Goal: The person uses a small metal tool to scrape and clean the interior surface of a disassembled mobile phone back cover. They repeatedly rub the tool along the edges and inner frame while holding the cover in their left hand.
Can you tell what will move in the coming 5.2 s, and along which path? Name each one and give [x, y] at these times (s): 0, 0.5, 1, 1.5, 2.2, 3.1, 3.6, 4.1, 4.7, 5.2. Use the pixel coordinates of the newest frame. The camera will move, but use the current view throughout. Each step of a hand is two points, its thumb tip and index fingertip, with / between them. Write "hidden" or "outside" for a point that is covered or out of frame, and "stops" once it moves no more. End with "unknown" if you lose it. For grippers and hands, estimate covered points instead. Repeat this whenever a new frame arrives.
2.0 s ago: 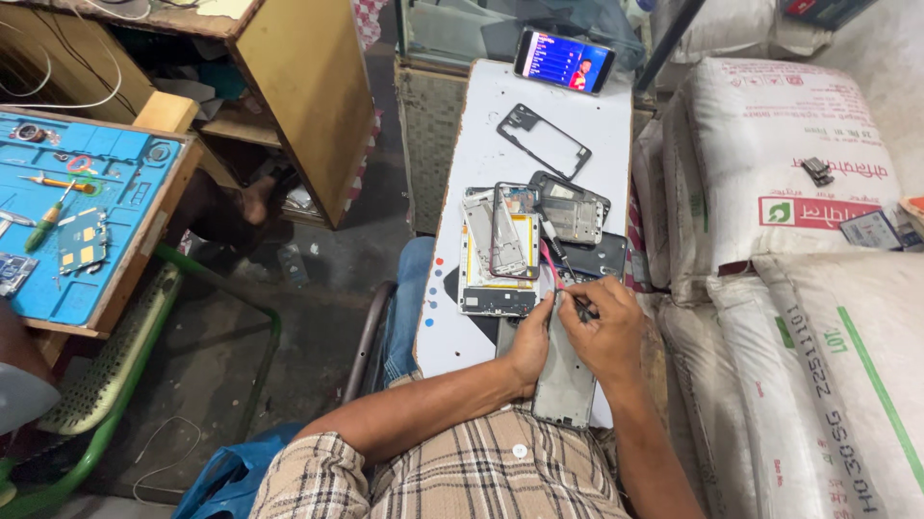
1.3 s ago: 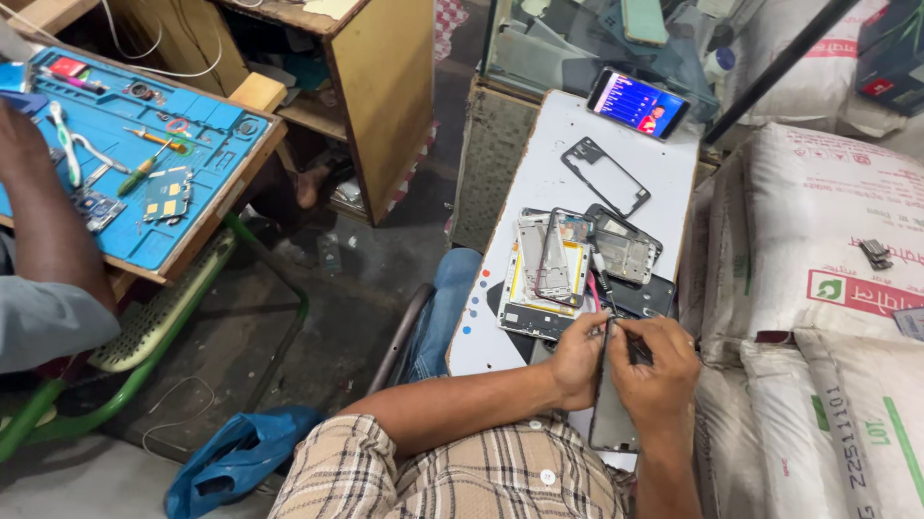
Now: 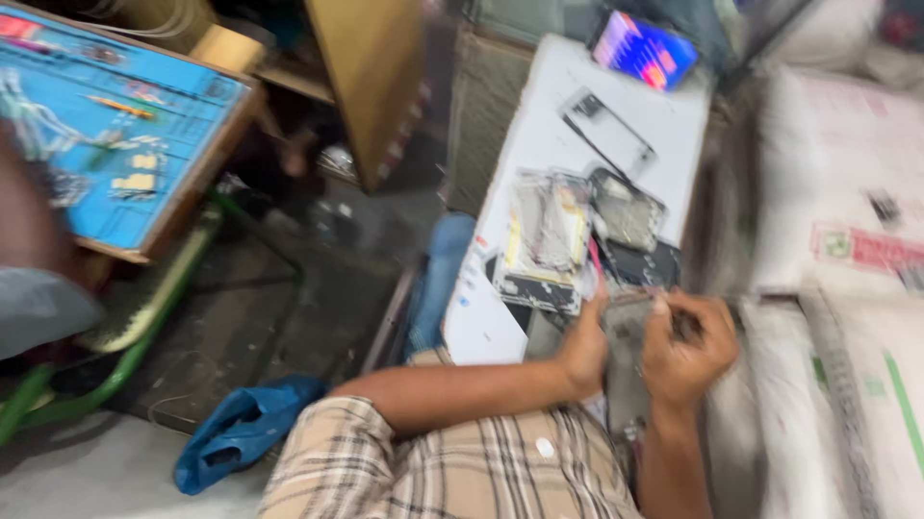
gray phone back cover frame: [627, 368] [615, 368] [613, 363] [611, 348] [614, 363] stops
right hand: [662, 299]/[669, 300] [621, 323]/[632, 310] [612, 316]/[623, 306] [601, 306]/[609, 297] [604, 310]/[615, 305] [610, 319]/[622, 308] stops

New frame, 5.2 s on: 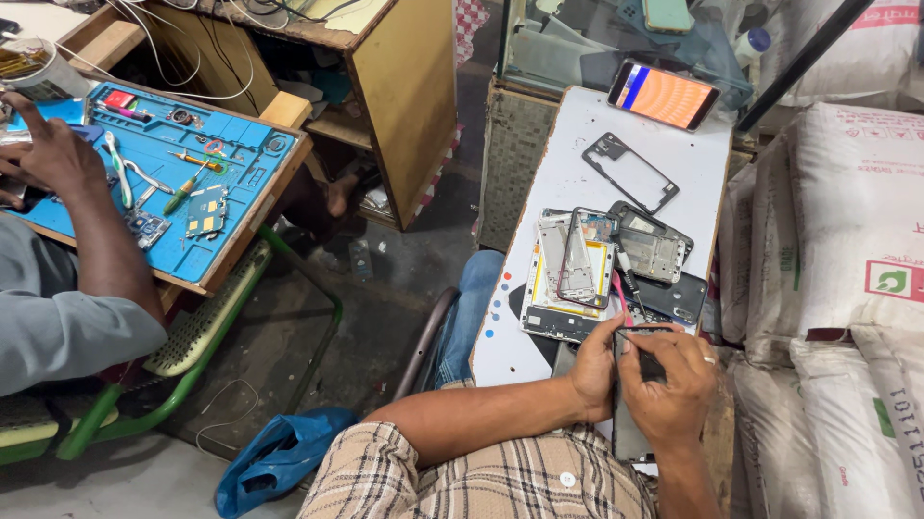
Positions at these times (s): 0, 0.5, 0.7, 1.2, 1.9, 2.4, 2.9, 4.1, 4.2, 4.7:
gray phone back cover frame: [630, 399] [627, 401] [625, 397] [625, 397] [624, 400] [618, 398] [617, 398] [619, 362] [619, 365] [637, 388]
small metal scraping tool: hidden hidden hidden hidden hidden hidden hidden [666, 360] [667, 371] [662, 391]
left hand: [620, 314]/[672, 331] [619, 315]/[673, 330] [617, 317]/[670, 331] [610, 325]/[662, 335] [608, 326]/[650, 342] [603, 325]/[641, 342] [601, 323]/[637, 345] [563, 305]/[612, 294] [564, 301]/[618, 293] [592, 315]/[659, 326]
right hand: [629, 346]/[635, 334] [631, 344]/[642, 332] [632, 344]/[642, 332] [627, 353]/[633, 341] [625, 347]/[633, 339] [620, 347]/[629, 340] [619, 345]/[628, 340] [677, 363]/[678, 359] [671, 374]/[672, 370] [665, 398]/[665, 393]

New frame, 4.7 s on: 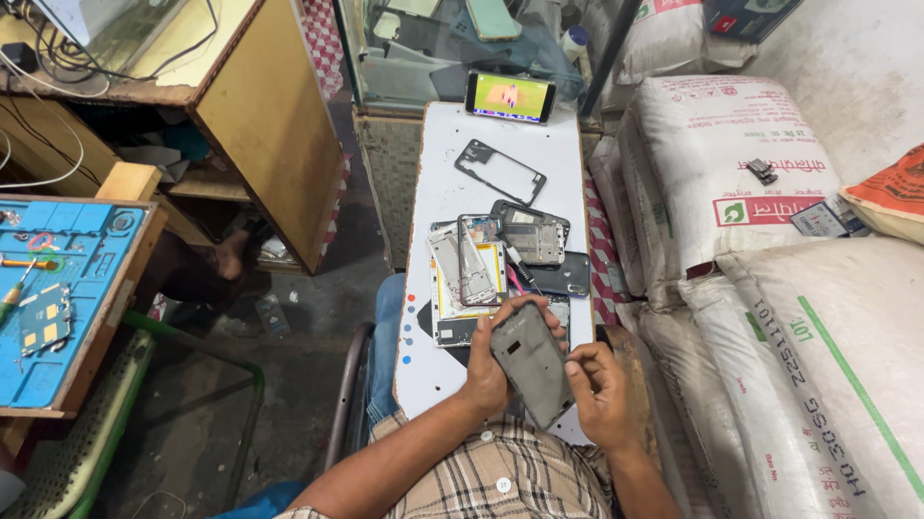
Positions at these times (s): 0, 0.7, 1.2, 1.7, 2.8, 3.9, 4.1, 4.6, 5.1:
small metal scraping tool: [566, 359] hidden hidden hidden [506, 342] stops
right hand: [570, 365]/[569, 360] [521, 345]/[520, 331] [514, 346]/[515, 336] [520, 352]/[519, 338] [514, 352]/[514, 335] stops

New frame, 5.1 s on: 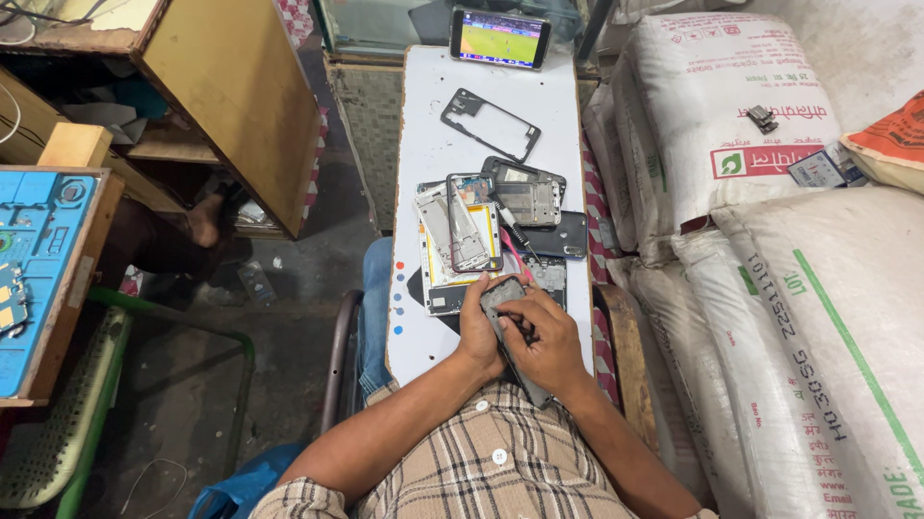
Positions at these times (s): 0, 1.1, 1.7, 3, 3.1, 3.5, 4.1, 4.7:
gray phone back cover frame: [513, 336] [511, 336] [511, 337] [525, 339] [527, 338] [531, 347] [524, 349] [519, 343]
small metal scraping tool: [497, 311] [498, 314] [496, 314] [517, 312] [523, 311] [534, 295] [525, 298] [511, 314]
left hand: [481, 275]/[522, 281] [481, 275]/[520, 282] [480, 277]/[520, 282] [499, 279]/[539, 277] [504, 282]/[544, 278] [491, 294]/[528, 282] [493, 295]/[528, 285] [473, 276]/[530, 285]
right hand: [502, 321]/[502, 304] [506, 320]/[501, 305] [504, 322]/[499, 306] [523, 321]/[521, 307] [530, 319]/[529, 304] [537, 303]/[541, 290] [526, 305]/[532, 293] [514, 320]/[519, 309]

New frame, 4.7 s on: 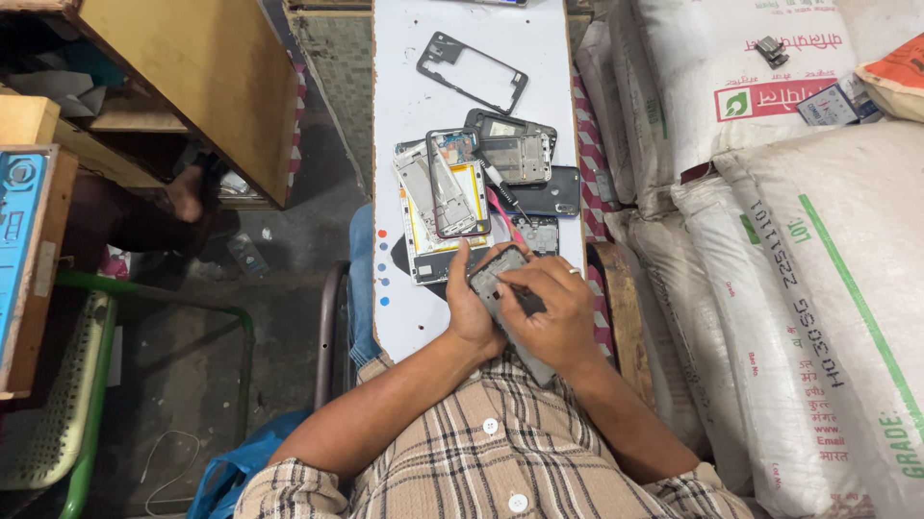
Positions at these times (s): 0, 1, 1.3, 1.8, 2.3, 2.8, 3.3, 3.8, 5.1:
gray phone back cover frame: [510, 310] [512, 319] [509, 310] [511, 309] [523, 317] [527, 318] [531, 313] [529, 309] [522, 324]
small metal scraping tool: [498, 281] hidden hidden hidden [510, 250] [512, 246] [522, 246] [532, 239] [493, 268]
left hand: [459, 241]/[520, 249] [493, 239]/[556, 246] [492, 243]/[550, 247] [497, 242]/[549, 249] [492, 246]/[538, 258] [489, 251]/[527, 245] [490, 247]/[538, 232] [481, 253]/[531, 228] [479, 252]/[521, 254]
right hand: [502, 288]/[506, 276] [504, 312]/[502, 300] [491, 356]/[490, 346] [494, 337]/[495, 332] [515, 256]/[523, 251] [518, 249]/[525, 245] [526, 248]/[539, 247] [535, 244]/[542, 242] [498, 273]/[501, 265]

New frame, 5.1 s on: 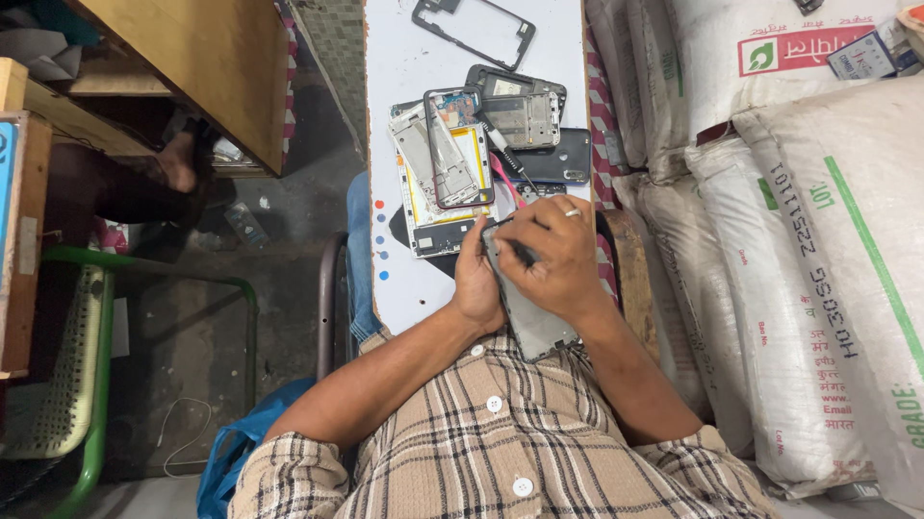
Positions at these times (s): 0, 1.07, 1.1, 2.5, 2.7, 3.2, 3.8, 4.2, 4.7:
gray phone back cover frame: [527, 296] [527, 281] [527, 281] [514, 277] [514, 278] [511, 259] [523, 279] stops
small metal scraping tool: [495, 238] [520, 223] [517, 226] [511, 214] [510, 216] [527, 215] [546, 214] [540, 216] [523, 223]
left hand: [482, 221]/[526, 223] [461, 214]/[529, 199] [463, 215]/[528, 199] [470, 223]/[510, 203] [473, 224]/[510, 204] [479, 225]/[518, 209] [425, 207]/[515, 199] [432, 206]/[515, 202] [479, 216]/[536, 203]
right hand: [501, 244]/[504, 236] [528, 229]/[529, 216] [523, 231]/[525, 218] [512, 218]/[517, 211] [510, 218]/[515, 212] [481, 248]/[484, 238] [550, 220]/[553, 213] [542, 224]/[546, 215] [526, 227]/[531, 219]

